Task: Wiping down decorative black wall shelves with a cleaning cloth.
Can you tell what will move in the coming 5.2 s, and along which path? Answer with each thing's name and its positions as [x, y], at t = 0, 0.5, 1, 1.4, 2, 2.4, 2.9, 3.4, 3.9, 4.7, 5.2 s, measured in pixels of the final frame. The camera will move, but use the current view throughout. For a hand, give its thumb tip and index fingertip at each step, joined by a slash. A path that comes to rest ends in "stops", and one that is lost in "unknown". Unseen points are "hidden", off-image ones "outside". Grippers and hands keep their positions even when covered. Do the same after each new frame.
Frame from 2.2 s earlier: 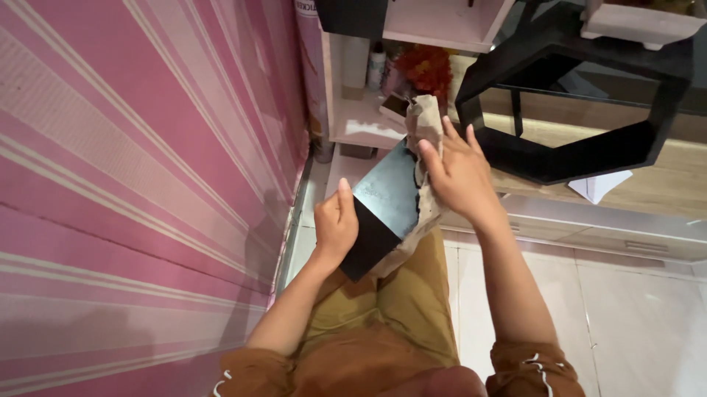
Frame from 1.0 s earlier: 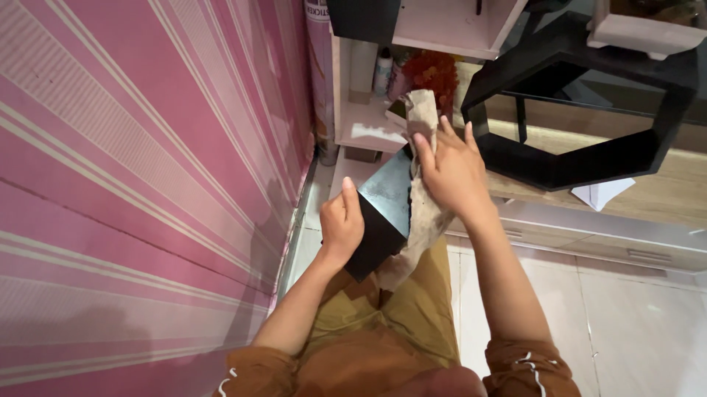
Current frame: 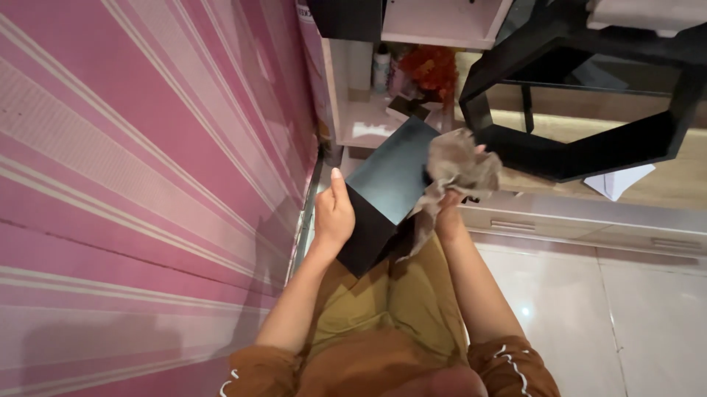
black polygonal wall shelf: [391, 193] [391, 191] [390, 193] [394, 196] [399, 197] [402, 199] [395, 197] [398, 200] [392, 196] [411, 215] [404, 218]
beige cleaning cloth: [455, 176] [459, 179] [432, 199] [467, 169] [465, 184] [441, 218] [467, 172] [442, 222] [450, 243] [466, 291] [553, 231]
left hand: [338, 172]/[344, 200] [336, 172]/[342, 200] [336, 173]/[342, 200] [339, 175]/[345, 203] [342, 176]/[347, 204] [343, 179]/[349, 205] [334, 180]/[338, 210] [337, 182]/[342, 210] [315, 164]/[337, 177] [429, 167]/[402, 179] [434, 166]/[406, 183]
right hand: [407, 204]/[406, 184] [444, 188]/[443, 177] [419, 202]/[420, 178] [470, 166]/[449, 164] [491, 163]/[466, 158] [487, 163]/[465, 163] [470, 166]/[457, 178] [479, 158]/[464, 170] [503, 188]/[481, 211] [487, 222]/[497, 228] [559, 218]/[550, 206]

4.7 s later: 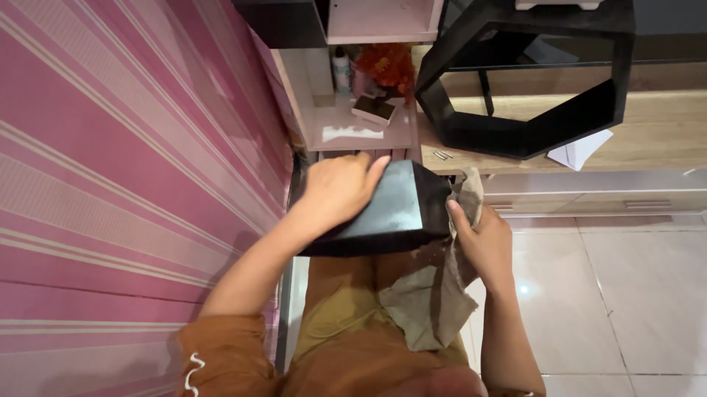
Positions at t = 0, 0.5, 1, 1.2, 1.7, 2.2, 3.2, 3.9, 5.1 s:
black polygonal wall shelf: [376, 210] [369, 214] [362, 215] [365, 215] [360, 216] [364, 215] [359, 216] stops
beige cleaning cloth: [442, 276] [511, 205] [441, 205] [438, 185] [436, 223] [445, 181] [437, 201] [428, 208] [439, 223]
right hand: [451, 205]/[464, 210] [514, 191]/[506, 181] [412, 223]/[408, 192] [419, 199]/[416, 179] [407, 253]/[398, 215] [433, 190]/[425, 187] [411, 222]/[410, 181] [401, 228]/[397, 198] [402, 244]/[399, 203]

